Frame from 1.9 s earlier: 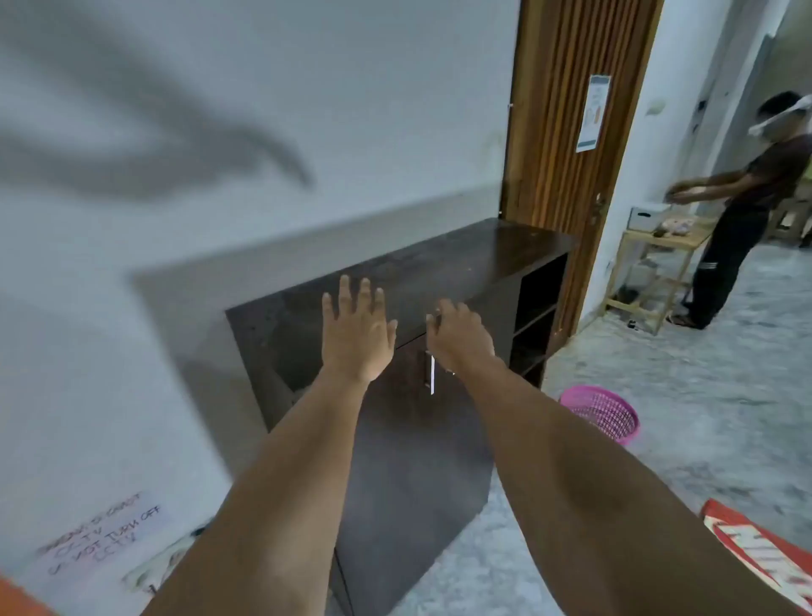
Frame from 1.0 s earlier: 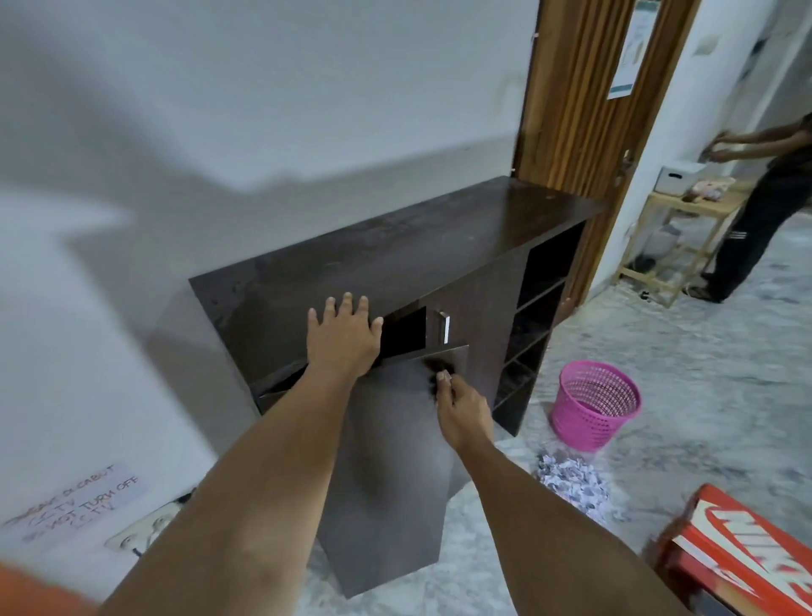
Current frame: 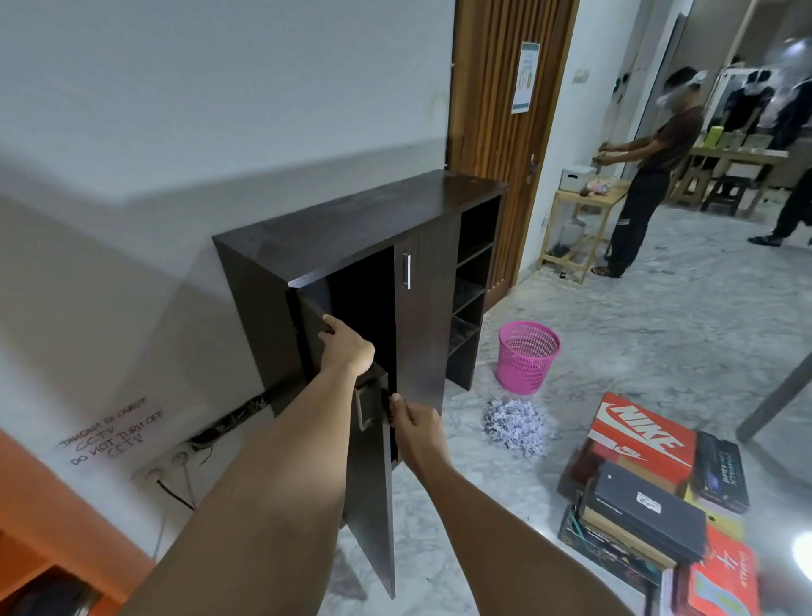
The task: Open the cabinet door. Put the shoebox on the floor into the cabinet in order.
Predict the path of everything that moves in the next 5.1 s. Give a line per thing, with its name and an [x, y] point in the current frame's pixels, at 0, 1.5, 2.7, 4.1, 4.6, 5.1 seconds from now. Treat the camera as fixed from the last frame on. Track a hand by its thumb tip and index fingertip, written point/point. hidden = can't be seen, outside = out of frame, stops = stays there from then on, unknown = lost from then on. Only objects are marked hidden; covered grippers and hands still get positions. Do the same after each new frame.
dark brown cabinet door: [362, 457] [304, 338] stops
dark brown cabinet door: [425, 318] [425, 307] [496, 316] [453, 422] stops
left hand: [353, 347]/[320, 312] [396, 233]/[389, 222] [395, 234]/[389, 225] [612, 362]/[593, 346] [625, 454]/[604, 450] [612, 479]/[607, 477]
right hand: [396, 394]/[408, 431] [398, 255]/[405, 257] [529, 245]/[543, 253] [698, 431]/[706, 439] [692, 492]/[697, 506] [686, 523]/[698, 537]

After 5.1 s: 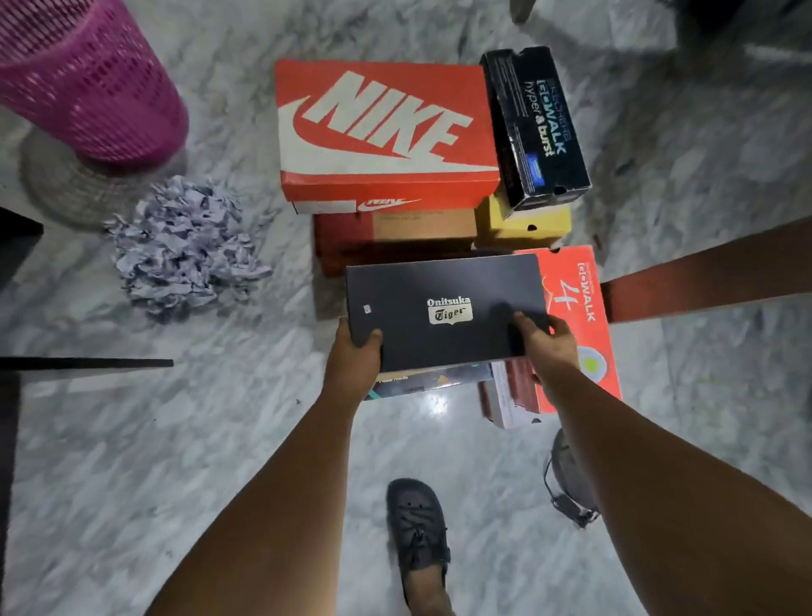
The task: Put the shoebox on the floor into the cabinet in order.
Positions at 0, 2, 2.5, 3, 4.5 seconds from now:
black Onitsuka Tiger shoebox: [447, 312] outside outside stops
tan cardboard shoebox: [420, 374] [420, 374] [420, 374] [420, 374] outside
left hand: [373, 328]/[364, 315] outside [49, 512]/[70, 510] [291, 393]/[293, 390] outside
right hand: [520, 316]/[537, 317] outside [64, 468]/[83, 449] [365, 359]/[370, 345] outside

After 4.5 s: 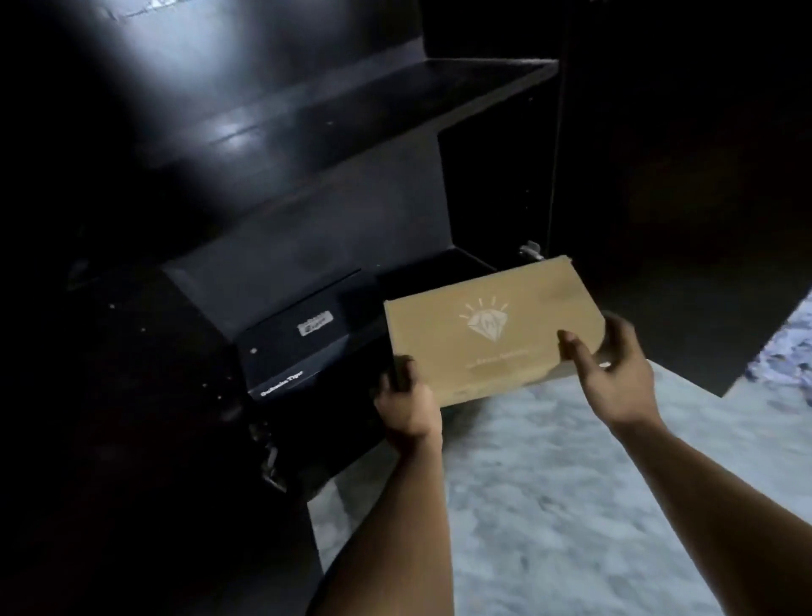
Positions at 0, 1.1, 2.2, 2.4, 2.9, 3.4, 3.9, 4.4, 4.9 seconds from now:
tan cardboard shoebox: [492, 330] [337, 319] stops
black patterned Foamies shoebox: hidden hidden outside outside outside [457, 267] [303, 278] [274, 270] hidden
left hand: [403, 352]/[404, 365] [344, 373]/[345, 395] outside outside [706, 509]/[664, 520] [363, 320]/[329, 329] [220, 300]/[205, 333] [244, 313]/[238, 338] [624, 409]/[613, 418]
right hand: [565, 337]/[593, 318] [384, 308]/[413, 299] outside outside outside [528, 269]/[562, 263] [372, 237]/[393, 232] [362, 277]/[394, 237] [707, 422]/[728, 410]

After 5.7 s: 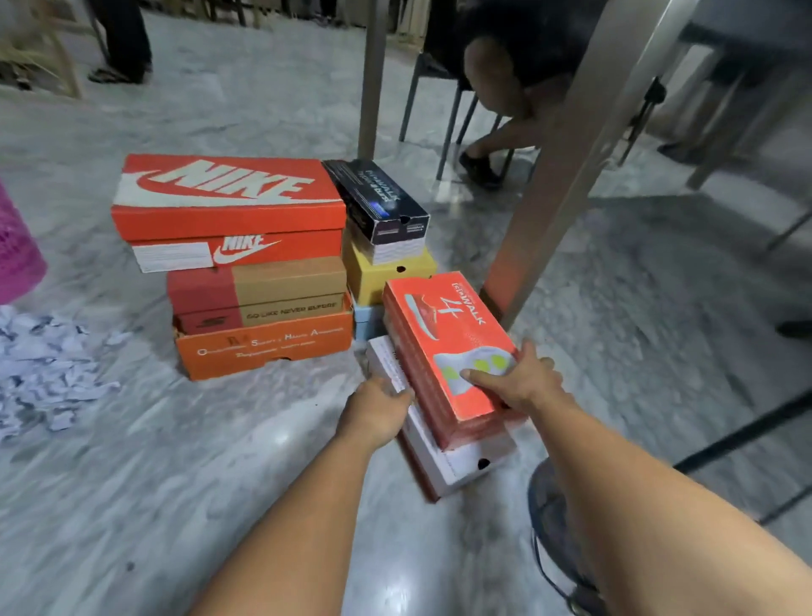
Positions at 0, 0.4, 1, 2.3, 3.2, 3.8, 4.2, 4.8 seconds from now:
red GoWalk 4 shoebox: [454, 349] [398, 384] outside hidden hidden hidden hidden hidden
white Skechers ArchFit shoebox: [444, 445] [444, 445] [444, 445] [444, 445] [444, 445] [421, 409] [259, 460] outside
left hand: [410, 388]/[399, 389] [369, 386]/[363, 412] outside unknown
right hand: [459, 375]/[518, 350] [426, 425]/[456, 393] outside/[15, 601] outside [68, 500]/[70, 489] [434, 428]/[471, 423] [312, 479]/[320, 462] outside

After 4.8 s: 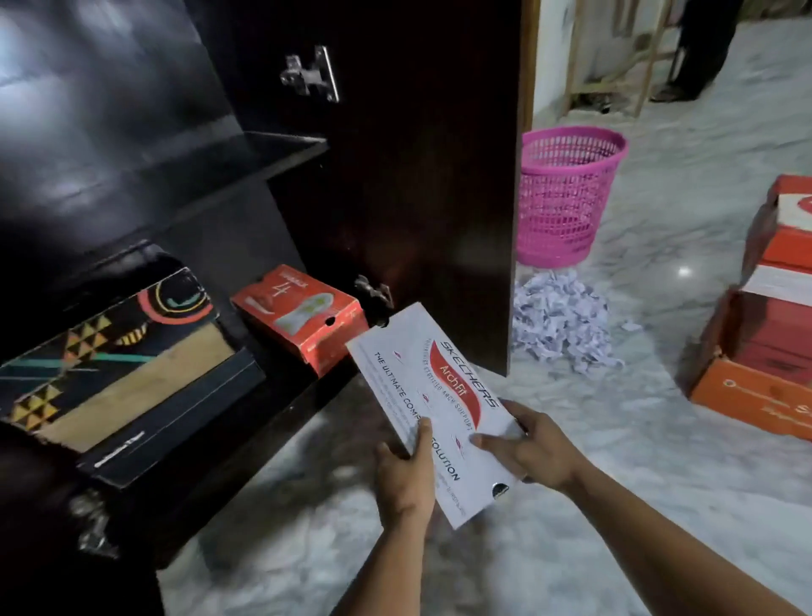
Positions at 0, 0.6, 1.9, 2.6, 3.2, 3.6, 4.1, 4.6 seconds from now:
white Skechers ArchFit shoebox: [438, 406] [278, 286] [288, 262] stops
orange-red Nike shoebox: [784, 241] [784, 241] [784, 241] outside outside outside hidden outside
left hand: [423, 418]/[411, 449] [288, 292]/[273, 302] [439, 388]/[430, 404] outside/[764, 270] outside/[784, 249] [667, 297]/[652, 319] outside outside
right hand: [479, 447]/[481, 415] [303, 295]/[316, 272] [467, 367]/[491, 355] outside outside outside [453, 154]/[467, 122] [116, 104]/[148, 116]

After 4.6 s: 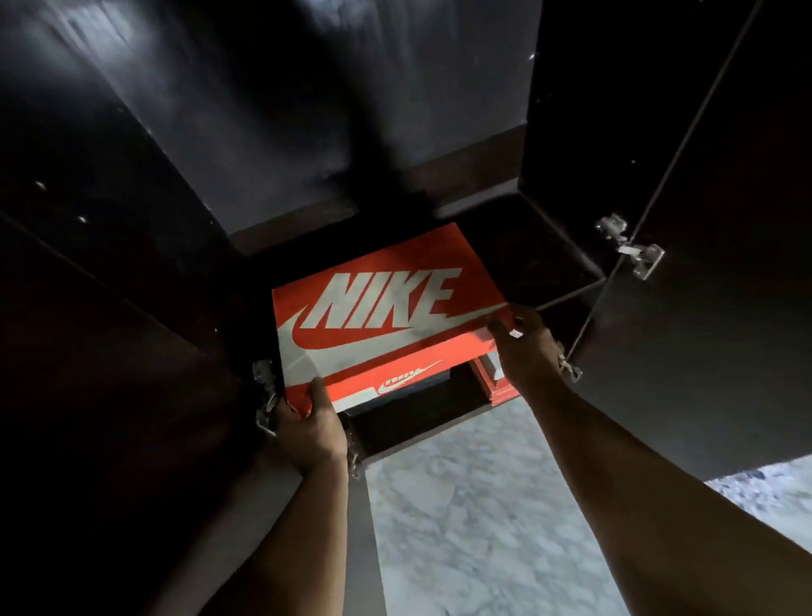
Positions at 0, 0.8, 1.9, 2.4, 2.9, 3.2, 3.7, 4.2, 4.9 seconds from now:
orange-red Nike shoebox: [387, 315] [338, 277] hidden hidden hidden hidden [351, 298] stops
tan and red Skechers Performance shoebox: outside outside outside outside outside outside [538, 411] [351, 219] [321, 224]
left hand: [318, 379]/[298, 393] [301, 330]/[329, 347] outside outside outside outside [439, 466]/[414, 450] [295, 292]/[267, 305] [258, 267]/[244, 307]
right hand: [494, 317]/[502, 306] [436, 260]/[458, 259] outside outside outside outside [641, 502]/[660, 479] [451, 246]/[471, 220] [397, 210]/[428, 207]

